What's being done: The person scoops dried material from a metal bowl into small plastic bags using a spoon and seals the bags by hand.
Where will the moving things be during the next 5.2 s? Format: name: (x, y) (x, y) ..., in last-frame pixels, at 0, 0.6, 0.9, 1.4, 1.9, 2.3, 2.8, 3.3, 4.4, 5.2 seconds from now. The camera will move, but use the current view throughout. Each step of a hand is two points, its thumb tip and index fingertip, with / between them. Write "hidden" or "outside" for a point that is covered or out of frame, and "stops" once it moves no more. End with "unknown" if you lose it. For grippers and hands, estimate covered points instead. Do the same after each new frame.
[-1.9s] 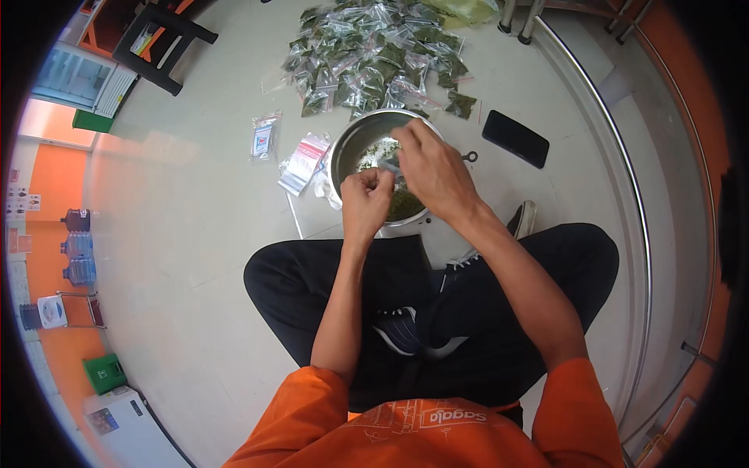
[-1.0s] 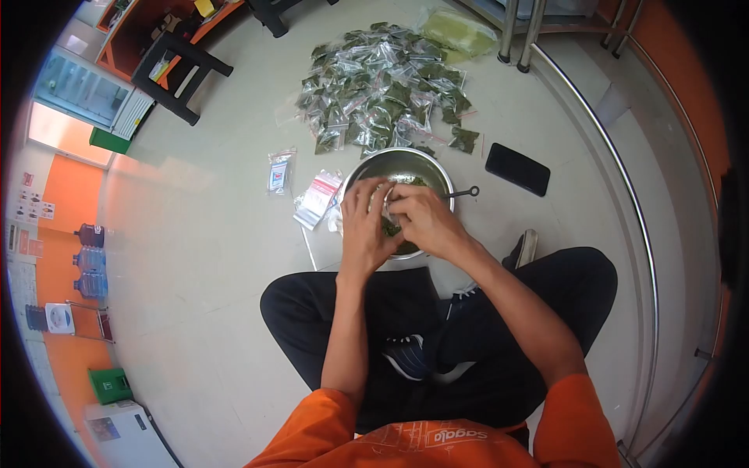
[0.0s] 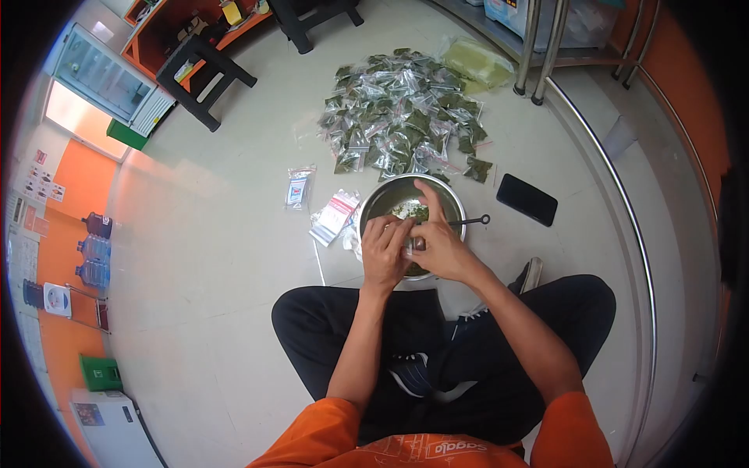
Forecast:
long dark spoon: (451, 222) (436, 225) (437, 206) (421, 221) (444, 234) (448, 232) (435, 232) (426, 265) (440, 231) (427, 229)
small clear zip bag: (413, 243) (357, 226) (367, 223) (376, 213) (372, 214) (376, 211) (372, 212) (370, 211) (365, 213) (401, 225)
left hand: (414, 242)/(412, 220) (375, 216)/(364, 225) (379, 216)/(368, 228) (387, 214)/(378, 221) (382, 216)/(371, 224) (385, 216)/(372, 220) (382, 213)/(373, 225) (380, 212)/(367, 225) (386, 212)/(362, 205) (407, 236)/(395, 212)
right hand: (405, 248)/(407, 241) (451, 226)/(444, 221) (456, 216)/(450, 211) (437, 224)/(422, 217) (467, 229)/(456, 225) (470, 233)/(464, 229) (466, 235)/(458, 227) (443, 262)/(440, 258) (466, 228)/(467, 231) (459, 222)/(460, 224)

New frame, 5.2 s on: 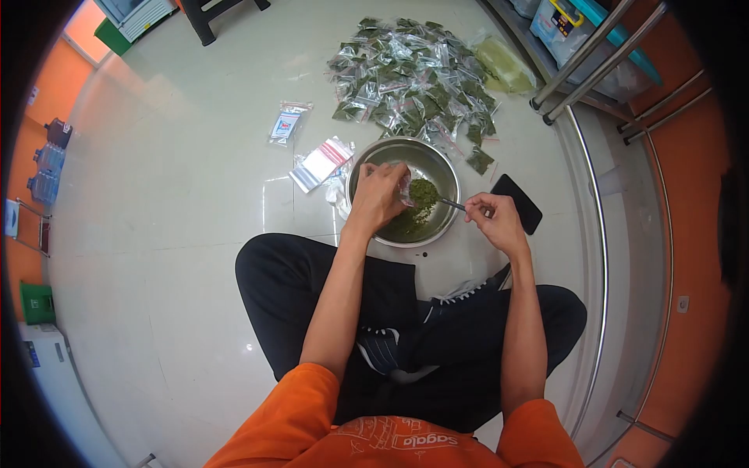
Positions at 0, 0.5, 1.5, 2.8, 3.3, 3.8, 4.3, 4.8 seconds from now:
long dark spoon: (451, 204) (444, 203) (434, 193) (419, 196) stops
small clear zip bag: (405, 191) (411, 194) (406, 190) (429, 205) (428, 210) (428, 212) (428, 206) (428, 205)
left hand: (407, 204)/(404, 176) (407, 204)/(410, 181) (425, 196)/(409, 180) (427, 192)/(425, 188) (429, 196)/(426, 195) (430, 197)/(428, 196) (420, 190)/(422, 186) (419, 189)/(420, 184)
right hand: (469, 206)/(467, 208) (464, 205)/(462, 203) (451, 206)/(449, 193) (442, 192)/(440, 190) (439, 198)/(438, 197) (438, 198)/(437, 198) (446, 193)/(445, 191) (446, 194)/(447, 194)

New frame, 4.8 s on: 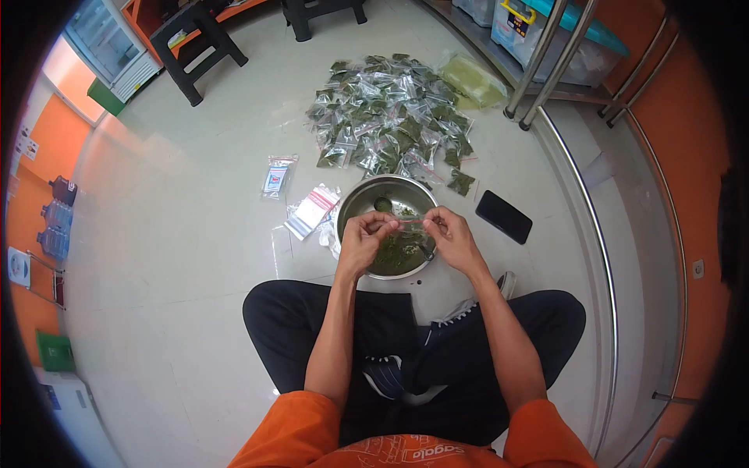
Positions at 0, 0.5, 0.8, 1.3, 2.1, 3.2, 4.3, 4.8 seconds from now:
small clear zip bag: (408, 236) (405, 236) (405, 238) (407, 243) (394, 143) hidden (398, 105) (400, 126)
left hand: (397, 224)/(398, 218) (396, 221)/(381, 203) (405, 228)/(387, 201) (406, 230)/(387, 202) (344, 191)/(335, 184) (283, 195)/(294, 193) (285, 194)/(297, 194) (289, 193)/(302, 193)
right hand: (423, 223)/(425, 223) (421, 225)/(421, 210) (417, 229)/(419, 207) (410, 236)/(414, 211) (417, 125)/(422, 121) (311, 198)/(316, 188) (397, 124)/(403, 116) (385, 125)/(388, 121)

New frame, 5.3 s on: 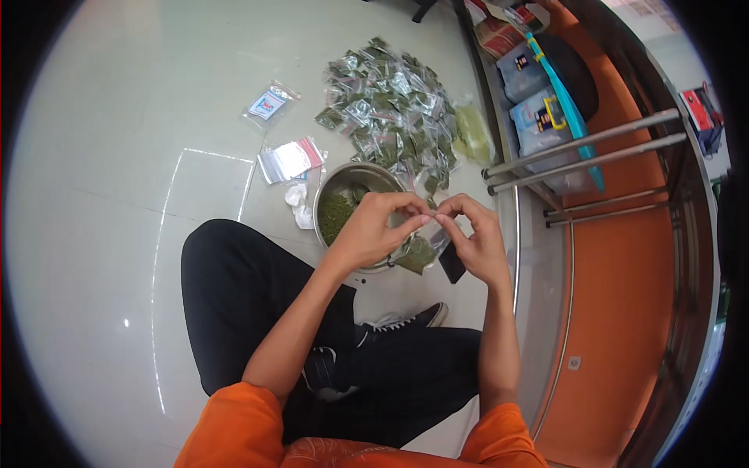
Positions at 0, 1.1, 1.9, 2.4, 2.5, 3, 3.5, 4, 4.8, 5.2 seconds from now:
small clear zip bag: (421, 245) (436, 261) (437, 261) (438, 263) (437, 263) (438, 255) (441, 249) (432, 237) hidden hidden
left hand: (428, 223)/(424, 213) (439, 252)/(435, 245) (443, 260)/(442, 254) (442, 255)/(439, 248) (441, 254)/(439, 247) (437, 243)/(440, 240) (434, 240)/(439, 234) (424, 226)/(423, 224) (240, 122)/(265, 123) unknown
right hand: (441, 218)/(443, 213) (451, 260)/(457, 254) (450, 265)/(455, 262) (447, 260)/(449, 252) (446, 259)/(449, 251) (453, 251)/(455, 245) (456, 251)/(460, 247) (449, 244)/(452, 238) (317, 146)/(327, 144) (301, 147)/(312, 136)

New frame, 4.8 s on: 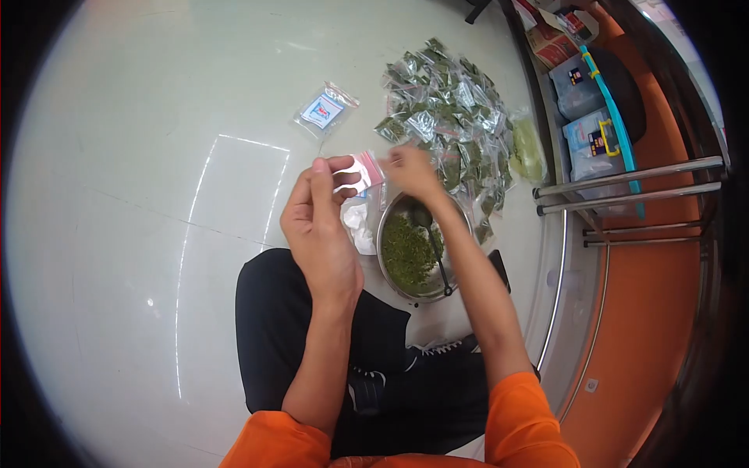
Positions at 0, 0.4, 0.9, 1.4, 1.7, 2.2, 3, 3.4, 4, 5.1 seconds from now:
small clear zip bag: hidden (356, 165) (361, 168) (365, 168) (360, 163) (394, 164) (445, 230) (433, 233) (418, 218) (452, 242)
right hand: (380, 164)/(390, 160) (361, 161)/(373, 149) (362, 155)/(381, 150) (374, 162)/(382, 153) (364, 156)/(362, 153) (394, 200)/(391, 183) (445, 252)/(436, 245) (451, 236)/(443, 232) (442, 231)/(447, 214) (442, 257)/(450, 241)

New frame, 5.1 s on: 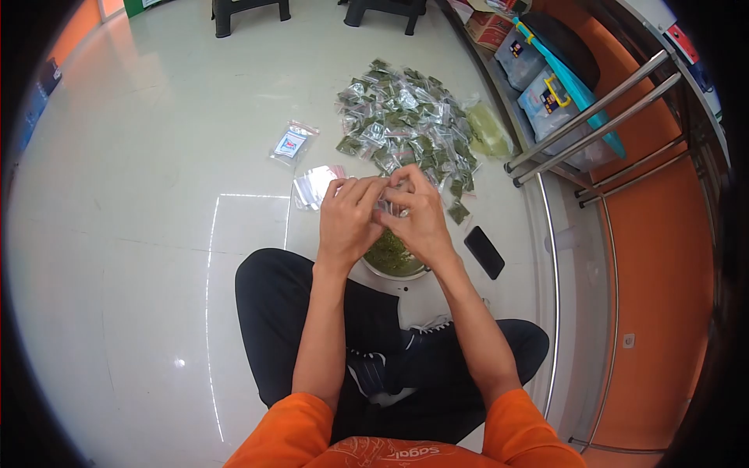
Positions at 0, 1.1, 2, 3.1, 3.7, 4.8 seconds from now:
long dark spoon: hidden (403, 223) (440, 230) (439, 255) (442, 244) (438, 242)
small clear zip bag: (385, 202) (355, 201) (387, 199) (371, 197) (394, 214) (417, 231)
left hand: (376, 209)/(386, 184) (372, 202)/(351, 207) (397, 205)/(376, 210) (394, 200)/(369, 201) (405, 226)/(393, 202) (422, 247)/(417, 223)
right hand: (378, 214)/(381, 201) (416, 235)/(416, 228) (455, 252)/(440, 239) (452, 257)/(449, 260) (456, 250)/(453, 254) (451, 246)/(449, 245)

